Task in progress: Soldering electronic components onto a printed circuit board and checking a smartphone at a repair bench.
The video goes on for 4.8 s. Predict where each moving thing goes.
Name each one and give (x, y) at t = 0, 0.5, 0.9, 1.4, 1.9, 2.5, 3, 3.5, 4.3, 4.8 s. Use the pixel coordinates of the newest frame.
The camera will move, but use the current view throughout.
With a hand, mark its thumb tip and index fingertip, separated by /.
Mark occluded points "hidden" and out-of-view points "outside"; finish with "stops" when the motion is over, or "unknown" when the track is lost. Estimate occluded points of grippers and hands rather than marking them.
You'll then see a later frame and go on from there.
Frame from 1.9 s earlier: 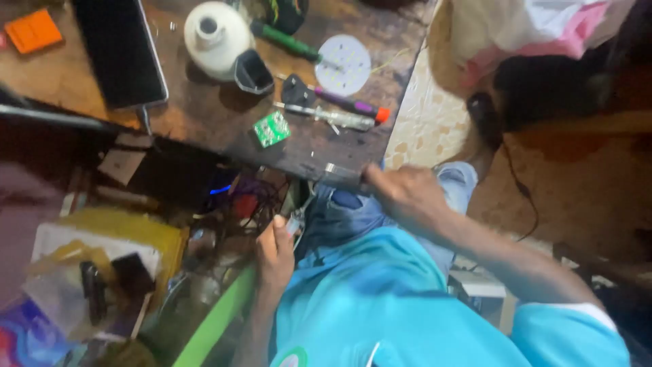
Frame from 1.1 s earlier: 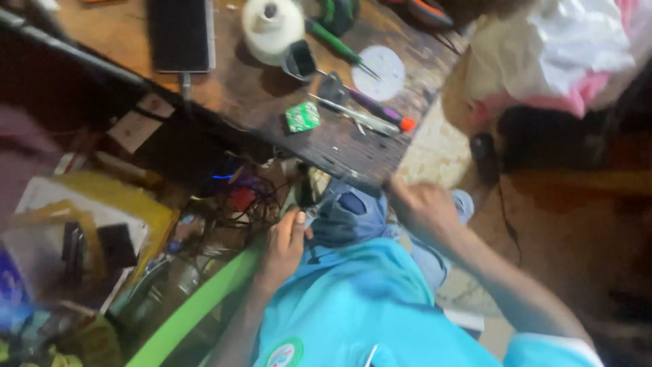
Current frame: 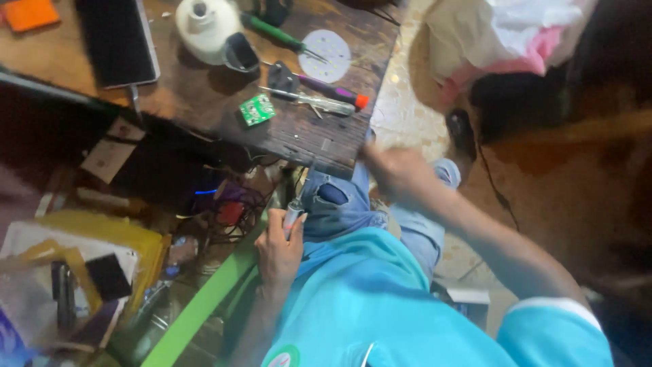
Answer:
soldering iron: (295, 208) (301, 206) (320, 124) (425, 96) (455, 120) (468, 133) (464, 140) (453, 147) (452, 151) (448, 152)
black metal tweezers: (367, 140) (352, 22) (339, 19) stops
left hand: (305, 216)/(291, 219) (299, 224)/(296, 229) (344, 152)/(328, 153) (341, 137)/(350, 74) (144, 33)/(134, 9) (135, 31)/(129, 24) outside outside outside outside
right hand: (372, 186)/(361, 146) (369, 32)/(375, 23) (398, 265)/(371, 269) (459, 125)/(433, 138) (501, 143)/(478, 130) (517, 158)/(495, 141) (512, 163)/(491, 148) (503, 169)/(480, 154) (501, 172)/(480, 157) (498, 172)/(474, 160)

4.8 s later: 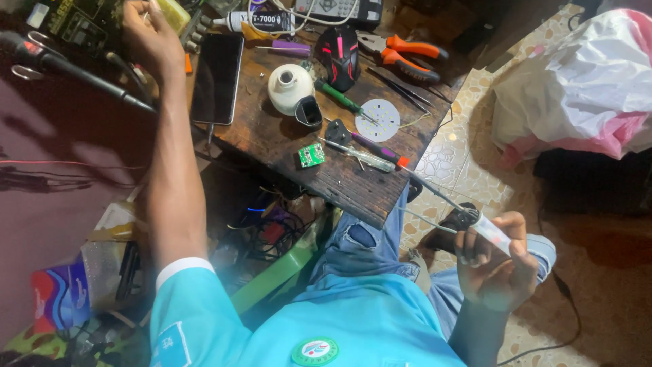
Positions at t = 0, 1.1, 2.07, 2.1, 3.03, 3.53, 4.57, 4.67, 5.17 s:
soldering iron: (470, 215) (387, 184) (380, 169) (380, 169) (382, 172) (379, 167) stops
piece of solder wire: (144, 14) (282, 160) (281, 137) (281, 137) (283, 139) stops
left hand: (151, 3)/(152, 8) (299, 150)/(299, 147) (300, 132)/(298, 131) (301, 132)/(298, 131) (302, 134)/(301, 132) (302, 135)/(301, 133) (300, 136)/(297, 135) (301, 135)/(297, 134) (304, 132)/(301, 133)
right hand: (516, 245)/(494, 228) (397, 191)/(401, 179) (387, 173)/(393, 163) (387, 173)/(393, 162) (387, 179)/(395, 165) (383, 170)/(388, 163) (382, 171)/(387, 152) stops

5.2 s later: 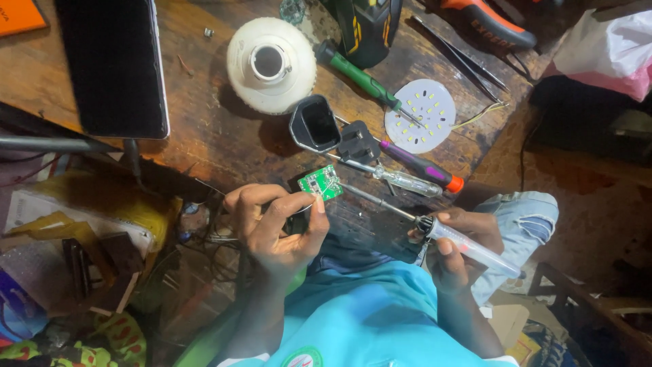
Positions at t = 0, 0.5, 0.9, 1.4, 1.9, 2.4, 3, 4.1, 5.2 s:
right hand: (434, 234)/(439, 204) (436, 234)/(441, 204) (437, 233)/(440, 205) (436, 233)/(440, 205) (438, 233)/(440, 205) (440, 232)/(442, 206) (445, 232)/(445, 208) (449, 239)/(447, 216) (450, 229)/(450, 204)

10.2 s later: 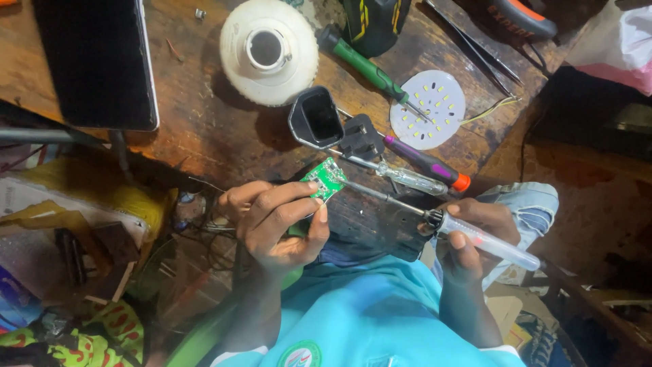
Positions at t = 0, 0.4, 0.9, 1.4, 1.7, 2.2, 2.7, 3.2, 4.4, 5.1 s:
soldering iron: (435, 219) (433, 220) (433, 221) (435, 223) (435, 223) (434, 228) (440, 214) (452, 216) hidden hidden
small green circuit board: (325, 178) (324, 178) (324, 177) (325, 178) (326, 178) (327, 177) (325, 178) (327, 181) (333, 199) (333, 199)
piece of solder wire: (303, 216) (303, 215) (304, 215) (304, 215) (305, 216) (305, 215) (304, 215) (305, 219) (224, 270) outside
left hand: (322, 206)/(320, 208) (322, 203)/(320, 206) (323, 204)/(322, 206) (323, 203)/(322, 208) (323, 203)/(321, 207) (324, 205)/(323, 207) (324, 204)/(322, 207) (323, 206)/(321, 210) (236, 298)/(254, 275) outside/(220, 332)
right hand: (451, 231)/(450, 207) (452, 235)/(451, 210) (451, 232)/(452, 207) (451, 237)/(450, 210) (452, 237)/(451, 210) (454, 246)/(454, 218) (458, 227)/(456, 202) (471, 227)/(471, 202) unknown

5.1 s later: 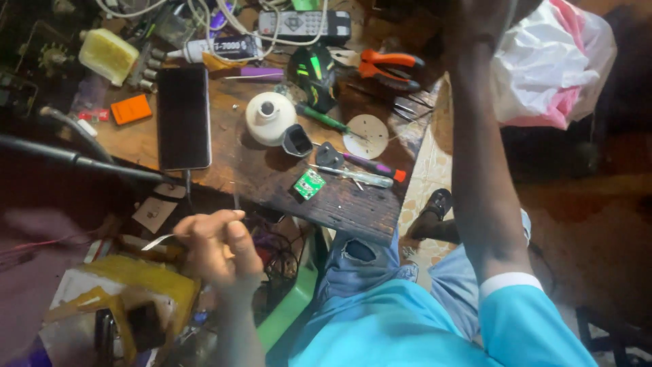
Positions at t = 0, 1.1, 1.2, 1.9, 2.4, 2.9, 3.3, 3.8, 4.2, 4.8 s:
small green circuit board: (309, 183) (309, 191) (306, 194) (325, 256) (326, 225) (317, 208) (314, 233) (286, 182) (287, 190) (287, 190)
smartphone: (184, 118) (184, 118) (184, 118) (184, 118) (190, 117) (189, 125) (183, 139) (183, 139) (187, 138) (213, 208)
left hand: (236, 224)/(241, 217) (232, 164)/(219, 137) (231, 212)/(224, 189) (312, 251)/(325, 228) (215, 123)/(157, 93) (223, 135)/(155, 101) (299, 238)/(310, 215) (283, 190)/(252, 171) (214, 159)/(145, 131) (214, 260)/(220, 182)

